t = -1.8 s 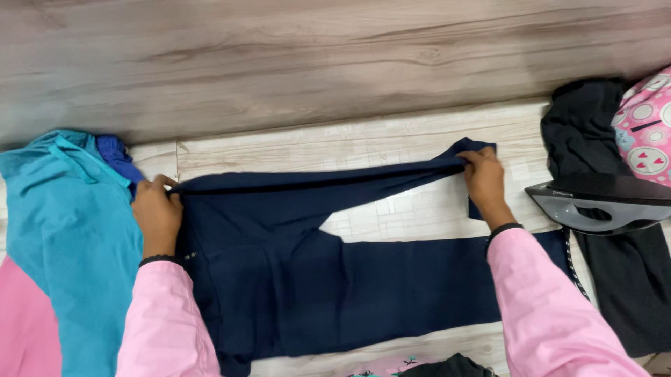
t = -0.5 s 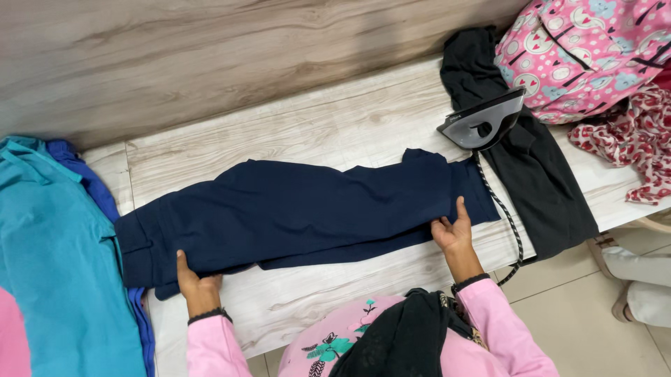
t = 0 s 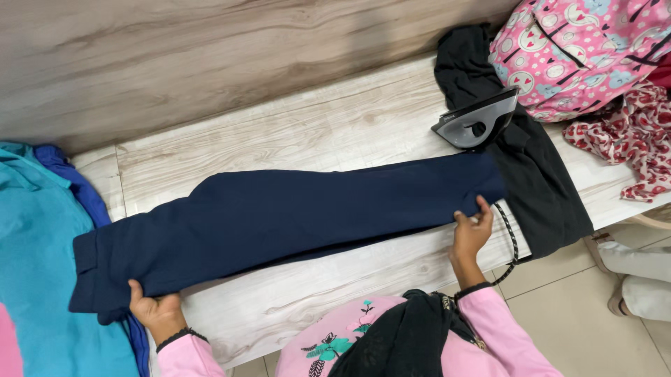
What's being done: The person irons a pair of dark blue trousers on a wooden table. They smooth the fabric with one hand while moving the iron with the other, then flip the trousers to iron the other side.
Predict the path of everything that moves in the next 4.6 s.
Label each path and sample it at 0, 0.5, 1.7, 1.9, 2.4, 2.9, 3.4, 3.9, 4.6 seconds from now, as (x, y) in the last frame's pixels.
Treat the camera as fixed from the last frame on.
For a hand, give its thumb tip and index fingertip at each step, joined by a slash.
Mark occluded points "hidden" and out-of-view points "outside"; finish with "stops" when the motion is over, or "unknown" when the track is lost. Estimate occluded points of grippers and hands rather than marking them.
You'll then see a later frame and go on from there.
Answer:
dark blue trousers: (294, 215) (279, 230) stops
grey and black clothes iron: (477, 121) (477, 121) (480, 111) (471, 135) (339, 231) (426, 187) (374, 210) (447, 187) (455, 199)
left hand: (127, 277)/(136, 260) (261, 238)/(218, 232) (255, 228)/(233, 214) (254, 228)/(232, 216) (291, 228)/(277, 208) (289, 228)/(273, 208) (323, 227)/(304, 204) (322, 229)/(304, 206) (320, 235)/(304, 210)
right hand: (454, 213)/(479, 196) (450, 212)/(475, 195) (479, 125)/(498, 116) (473, 147)/(499, 136) (339, 239)/(337, 211) (428, 175)/(445, 158) (367, 209)/(378, 186) (444, 175)/(463, 164) (454, 187)/(473, 176)

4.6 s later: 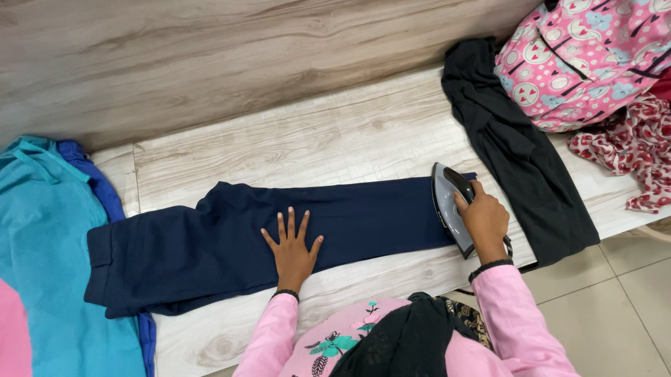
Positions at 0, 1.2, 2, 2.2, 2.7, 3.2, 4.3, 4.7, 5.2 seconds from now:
grey and black clothes iron: (454, 206) (441, 218) (463, 223) (456, 218) (355, 227) (441, 211) (339, 230) (348, 220) (357, 221)
left hand: (322, 237)/(307, 213) (319, 240)/(306, 215) (319, 241)/(307, 215) (319, 242)/(306, 217) (311, 237)/(296, 217) (365, 254)/(359, 228) (301, 257)/(299, 248) (307, 249)/(295, 233) (306, 250)/(295, 234)
right hand: (454, 195)/(472, 185) (442, 207)/(458, 191) (466, 211)/(484, 198) (451, 209)/(467, 195) (349, 229)/(355, 205) (439, 209)/(451, 192) (333, 235)/(334, 213) (344, 224)/(346, 194) (452, 212)/(465, 196)

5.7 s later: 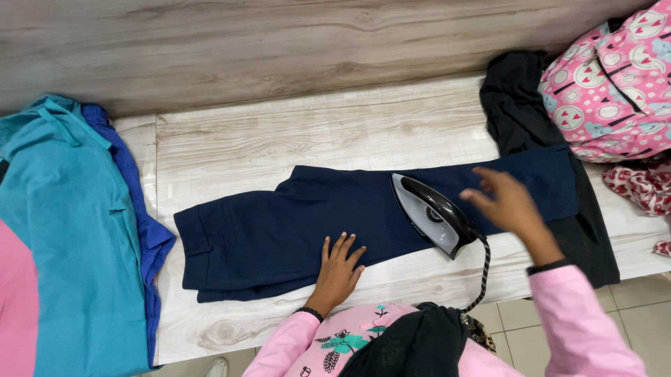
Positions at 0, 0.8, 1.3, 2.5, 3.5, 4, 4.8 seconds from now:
dark blue trousers: (377, 216) (377, 216) (377, 216) (367, 216) (374, 217) (374, 217) (365, 207)
grey and black clothes iron: (432, 214) (353, 206) (385, 209) (358, 221) (333, 200) (411, 212) (295, 220)
left hand: (364, 267)/(364, 248) (318, 248)/(304, 224) (319, 246)/(305, 223) (201, 276)/(169, 259) (317, 237)/(272, 195) (313, 229)/(276, 186) (204, 248)/(183, 256)
right hand: (465, 197)/(478, 169) (355, 210)/(357, 182) (392, 212)/(396, 185) (359, 226)/(365, 196) (337, 205)/(336, 177) (411, 213)/(426, 192) (305, 223)/(299, 196)

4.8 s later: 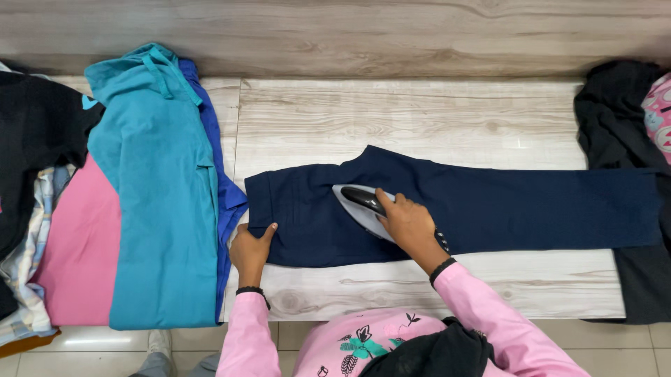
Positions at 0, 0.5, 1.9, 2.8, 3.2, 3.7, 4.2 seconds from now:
dark blue trousers: (446, 208) (450, 211) (438, 195) (452, 209) (448, 205) (443, 204) (448, 210)
grey and black clothes iron: (371, 210) (401, 191) (289, 187) (381, 174) (308, 210) (307, 214) (355, 248)
left hand: (276, 225)/(254, 229) (268, 214)/(257, 218) (259, 213)/(259, 218) stops
right hand: (380, 216)/(379, 188) (401, 194)/(418, 171) (291, 194)/(294, 168) (380, 172)/(399, 153) (310, 215)/(317, 186) (307, 223)/(307, 195) (361, 259)/(357, 232)

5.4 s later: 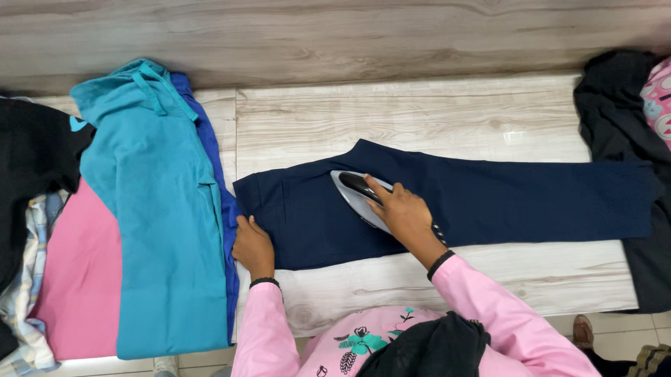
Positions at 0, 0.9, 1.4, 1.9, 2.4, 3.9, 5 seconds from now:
grey and black clothes iron: (364, 197) (355, 194) (405, 175) (398, 211) (470, 214) (457, 224) (499, 214)
left hand: (251, 217)/(247, 225) (278, 202)/(265, 183) (305, 204)/(291, 181) (300, 203)/(289, 181) (318, 210)/(306, 186) (381, 227)/(356, 191) (372, 226)/(345, 191)
right hand: (369, 202)/(368, 176) (357, 201)/(359, 172) (407, 173)/(418, 148) (402, 214)/(403, 188) (469, 214)/(479, 186) (458, 231)/(464, 201) (502, 212)/(515, 189)

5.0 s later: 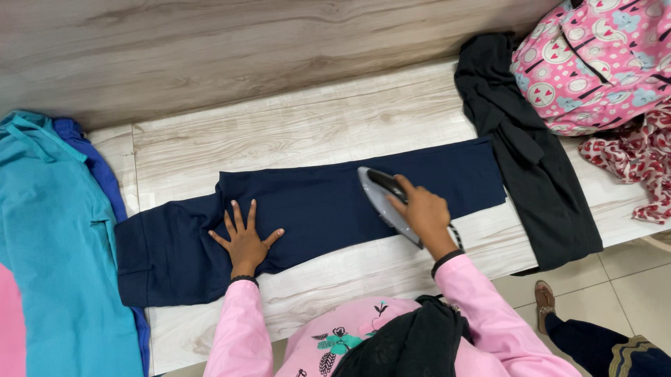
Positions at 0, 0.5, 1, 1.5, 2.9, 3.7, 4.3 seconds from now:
dark blue trousers: (312, 210) (312, 210) (304, 211) (299, 211) (297, 206) (251, 211) (284, 227)
grey and black clothes iron: (389, 201) (434, 198) (409, 206) (474, 193) (536, 213) stops
left hand: (285, 232)/(253, 202) (343, 218)/(318, 189) (308, 223)/(284, 198) (305, 223)/(281, 197) (170, 287)/(188, 281) outside (23, 245)/(21, 235)
right hand: (389, 198)/(399, 175) (428, 189)/(446, 171) (406, 203)/(418, 180) (475, 184)/(494, 171) (511, 231)/(543, 238) (413, 174)/(402, 176) (494, 131)/(509, 125)

